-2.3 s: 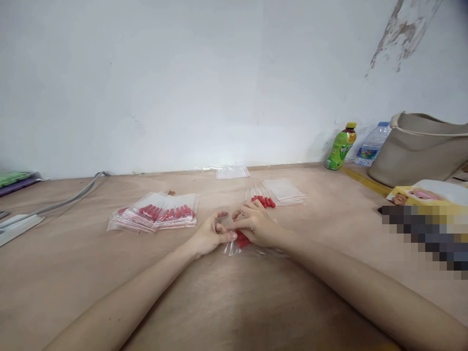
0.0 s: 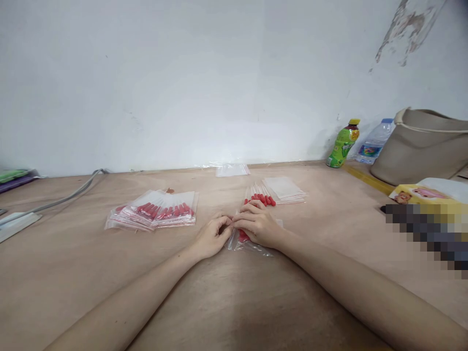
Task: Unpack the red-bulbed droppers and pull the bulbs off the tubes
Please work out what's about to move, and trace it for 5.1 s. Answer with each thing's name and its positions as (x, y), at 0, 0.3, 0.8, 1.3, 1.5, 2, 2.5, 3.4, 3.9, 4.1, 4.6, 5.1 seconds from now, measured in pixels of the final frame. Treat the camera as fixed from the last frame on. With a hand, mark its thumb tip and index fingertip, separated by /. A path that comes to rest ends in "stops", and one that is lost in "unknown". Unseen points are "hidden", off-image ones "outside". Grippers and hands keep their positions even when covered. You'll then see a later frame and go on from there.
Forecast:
clear zip bag: (251, 243) (250, 243) (249, 240) (250, 231) (251, 229) stops
bunch of red-bulbed droppers: (245, 239) (245, 238) (246, 235) (247, 232) (249, 230) (249, 229) (245, 224) (227, 224) (195, 197) (192, 178) (240, 198) (243, 197)
left hand: (233, 227)/(235, 232) (232, 229)/(241, 223) (226, 226)/(225, 232) (223, 226)/(233, 221) (232, 227)/(241, 225) (242, 237)/(243, 218) (237, 225)/(239, 225) (231, 226)/(227, 217) (192, 197)/(192, 195) (191, 182)/(191, 177) (238, 205)/(240, 204) (244, 200)/(239, 197)
right hand: (238, 223)/(233, 227) (238, 223)/(232, 227) (241, 223)/(237, 226) (260, 229)/(259, 222) (264, 231)/(261, 220) (263, 227)/(261, 220) (263, 228)/(258, 217) (268, 228)/(264, 217) (268, 230)/(262, 217) stops

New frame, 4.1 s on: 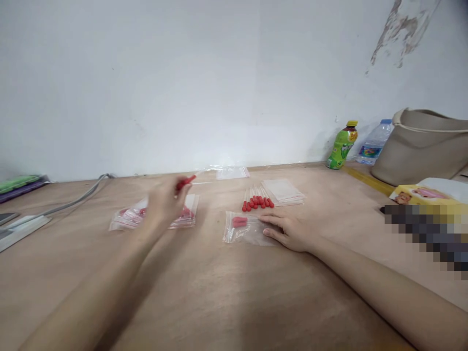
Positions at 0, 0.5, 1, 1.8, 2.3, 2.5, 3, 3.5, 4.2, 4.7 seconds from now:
bunch of red-bulbed droppers: (190, 181) (238, 201) stops
pair of red-bulbed droppers: (246, 222) (246, 222) (246, 222) (246, 222) (246, 222) (246, 229) (238, 226) (188, 184) (231, 204) (230, 203)
left hand: (190, 186)/(190, 181) (237, 207)/(239, 206) (242, 203)/(238, 200) (224, 203)/(225, 207) (230, 232)/(227, 230) (239, 234)/(242, 222) (235, 228)/(242, 221) (188, 185)/(187, 182) (231, 208)/(228, 199) (236, 210)/(234, 202)

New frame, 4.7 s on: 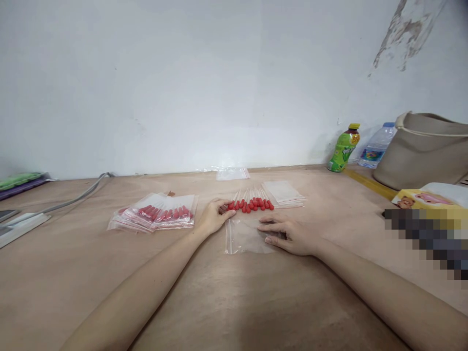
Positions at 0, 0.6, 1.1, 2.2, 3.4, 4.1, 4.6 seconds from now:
clear zip bag: (250, 237) (250, 237) (250, 237) (250, 239) (284, 194) (287, 195) (287, 195)
clear zip bag: (176, 209) (176, 209) (176, 209) (176, 209) (175, 206) (181, 213) (250, 223)
bunch of red-bulbed droppers: hidden hidden hidden hidden hidden (190, 218) (242, 225)
pair of red-bulbed droppers: hidden hidden hidden hidden hidden (195, 206) (245, 213)
left hand: (236, 211)/(234, 203) (234, 210)/(237, 201) (236, 210)/(236, 206) (232, 260)/(243, 236) (178, 223)/(177, 211) (184, 215)/(184, 219) (230, 220)/(232, 221)
right hand: (267, 240)/(257, 230) (267, 241)/(257, 229) (267, 240)/(257, 230) (267, 248)/(258, 227) (298, 194)/(306, 192) (270, 218)/(268, 212) (272, 211)/(263, 203)

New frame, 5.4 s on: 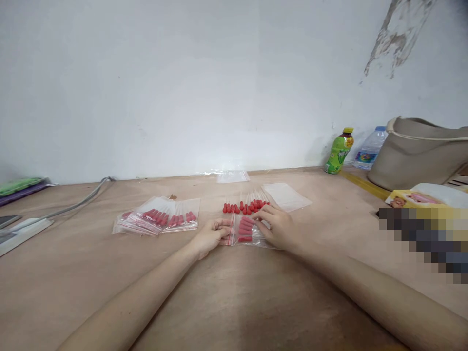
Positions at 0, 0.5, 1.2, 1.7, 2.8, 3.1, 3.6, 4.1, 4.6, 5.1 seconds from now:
bunch of red-bulbed droppers: (249, 234) (245, 238) (245, 238) (246, 233) (248, 235) (248, 237) (241, 231) (194, 201) (214, 203) (220, 206)
left hand: (237, 229)/(236, 225) (234, 232)/(232, 219) (233, 229)/(240, 228) (229, 232)/(236, 235) (244, 241)/(241, 236) (241, 242)/(238, 237) (241, 236)/(242, 231) (190, 199)/(188, 193) (203, 209)/(214, 202) (222, 212)/(223, 203)
right hand: (257, 220)/(252, 221) (236, 224)/(225, 227) (238, 225)/(234, 229) (247, 217)/(241, 219) (267, 239)/(264, 229) stops

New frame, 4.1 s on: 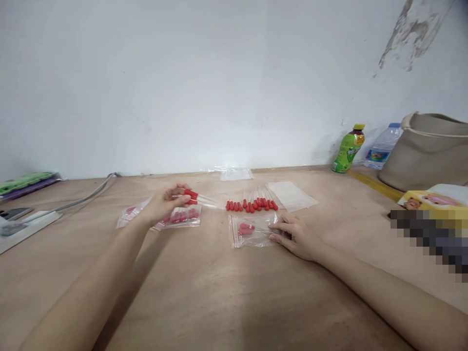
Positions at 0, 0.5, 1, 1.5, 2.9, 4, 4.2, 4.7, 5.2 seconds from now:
clear zip bag: (255, 230) (256, 231) (255, 231) (254, 231) (254, 231) (252, 239) (253, 242) (260, 249) (292, 198)
bunch of red-bulbed droppers: (197, 198) (216, 200) (222, 203) stops
pair of red-bulbed droppers: (252, 229) (252, 229) (252, 229) (252, 229) (189, 184) (208, 207) stops
left hand: (192, 196)/(191, 190) (206, 207)/(217, 199) (224, 210)/(226, 201) (227, 230)/(232, 225) (185, 189)/(186, 183) (233, 246)/(243, 226) (236, 259)/(246, 237) (236, 262)/(248, 238) (224, 229)/(224, 210)
right hand: (273, 236)/(268, 228) (273, 236)/(268, 228) (273, 236)/(268, 228) (273, 236)/(267, 228) (272, 236)/(265, 229) (270, 252)/(258, 231) (271, 256)/(259, 232) (268, 235)/(275, 235) (310, 199)/(316, 202)

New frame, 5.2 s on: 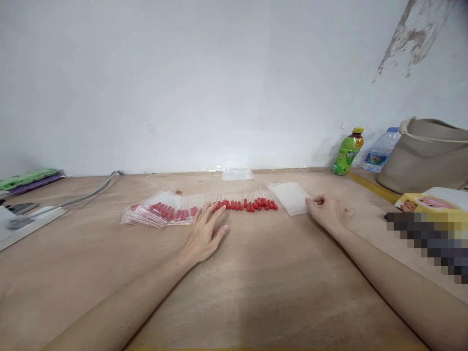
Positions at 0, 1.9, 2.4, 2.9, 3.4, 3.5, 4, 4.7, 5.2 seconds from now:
clear zip bag: (186, 209) hidden (254, 234) (254, 239) (256, 243) stops
right hand: (309, 199)/(315, 202) (279, 231)/(275, 208) (272, 229)/(271, 215) (256, 228)/(245, 226) (242, 223)/(239, 227) (242, 224)/(239, 228) (243, 226)/(239, 227) (245, 226)/(242, 231) (238, 235)/(239, 239)

